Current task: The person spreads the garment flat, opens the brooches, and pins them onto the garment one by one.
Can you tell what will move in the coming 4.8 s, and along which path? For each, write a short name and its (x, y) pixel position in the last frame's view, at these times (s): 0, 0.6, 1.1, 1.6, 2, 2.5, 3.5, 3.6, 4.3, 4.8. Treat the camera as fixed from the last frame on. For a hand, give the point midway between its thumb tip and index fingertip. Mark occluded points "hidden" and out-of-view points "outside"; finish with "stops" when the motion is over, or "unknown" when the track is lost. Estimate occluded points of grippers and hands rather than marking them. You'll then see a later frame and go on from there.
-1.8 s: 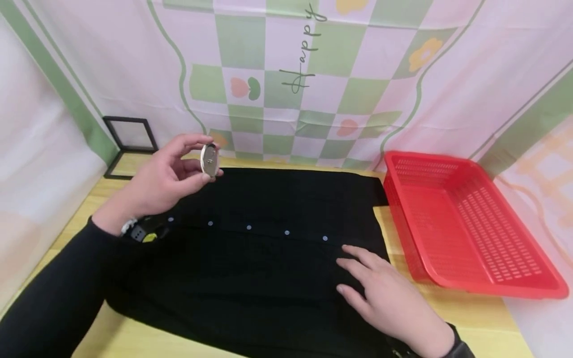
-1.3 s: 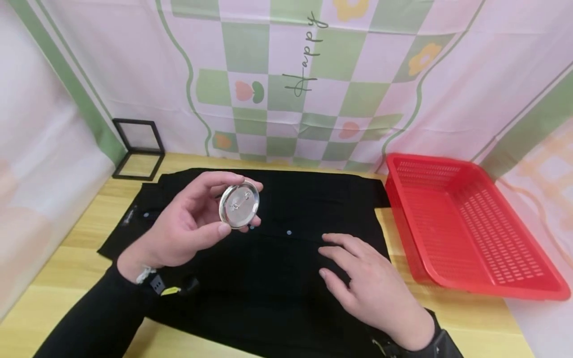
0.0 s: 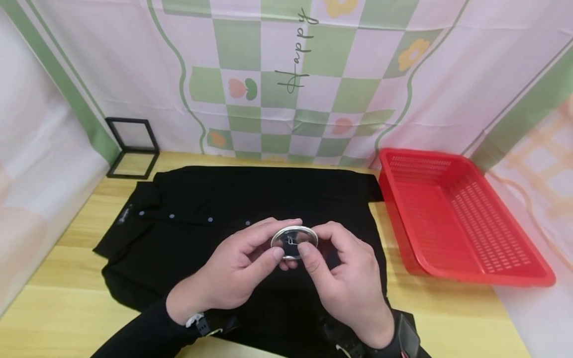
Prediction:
round cream pin badge with metal back: (295, 243) (295, 243) (297, 244) (294, 242) (295, 244) (288, 244) (294, 258) (291, 262) (287, 237) (283, 221)
left hand: (305, 239) (306, 243) (309, 242) (306, 236) (307, 241) (300, 236) (296, 258) (294, 258) (278, 254) (212, 264)
right hand: (314, 243) (315, 243) (314, 243) (313, 238) (313, 246) (321, 241) (310, 260) (310, 262) (302, 241) (296, 227)

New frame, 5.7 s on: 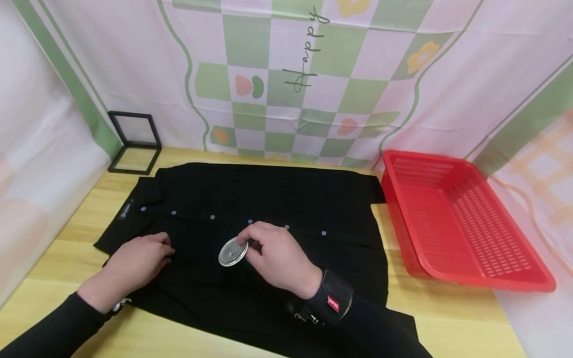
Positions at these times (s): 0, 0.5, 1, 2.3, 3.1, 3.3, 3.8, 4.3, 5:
round cream pin badge with metal back: (233, 252) (229, 258) (225, 262) (223, 265) (222, 269) (219, 269) (188, 261) (166, 257) (168, 248)
left hand: (184, 257) (181, 255) (179, 253) (182, 248) (180, 246) (181, 245) (180, 243) stops
right hand: (255, 246) (250, 251) (247, 255) (244, 260) (243, 262) (239, 262) (209, 255) (190, 258) (191, 255)

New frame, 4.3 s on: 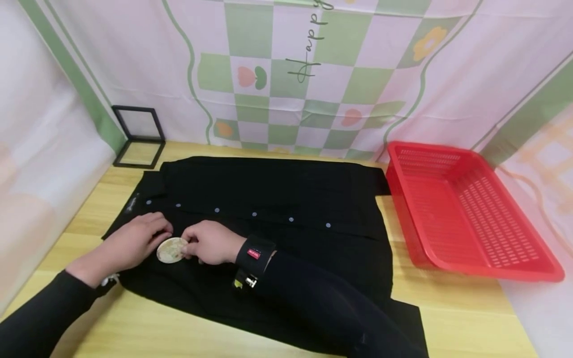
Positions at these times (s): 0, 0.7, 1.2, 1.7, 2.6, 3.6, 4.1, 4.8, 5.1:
round cream pin badge with metal back: (172, 250) (174, 240) (175, 238) (177, 233) (180, 249) (183, 251) (183, 252) (180, 248) (179, 242)
left hand: (183, 235) (183, 234) (184, 234) (182, 235) (186, 250) (189, 254) (190, 254) (188, 247) (185, 242)
right hand: (196, 251) (197, 248) (198, 244) (199, 236) (201, 244) (200, 248) stops

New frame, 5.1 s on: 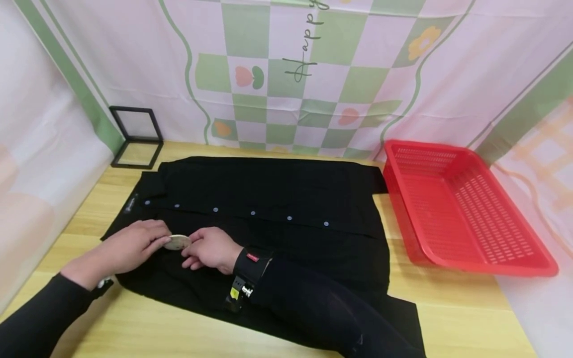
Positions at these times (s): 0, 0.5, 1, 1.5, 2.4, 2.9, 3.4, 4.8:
left hand: (184, 241) (186, 239) (192, 254) (189, 263) (173, 239) (173, 235) (184, 189) (174, 219)
right hand: (197, 248) (204, 248) (234, 287) (293, 315) (354, 271) (356, 262) (351, 215) (348, 249)

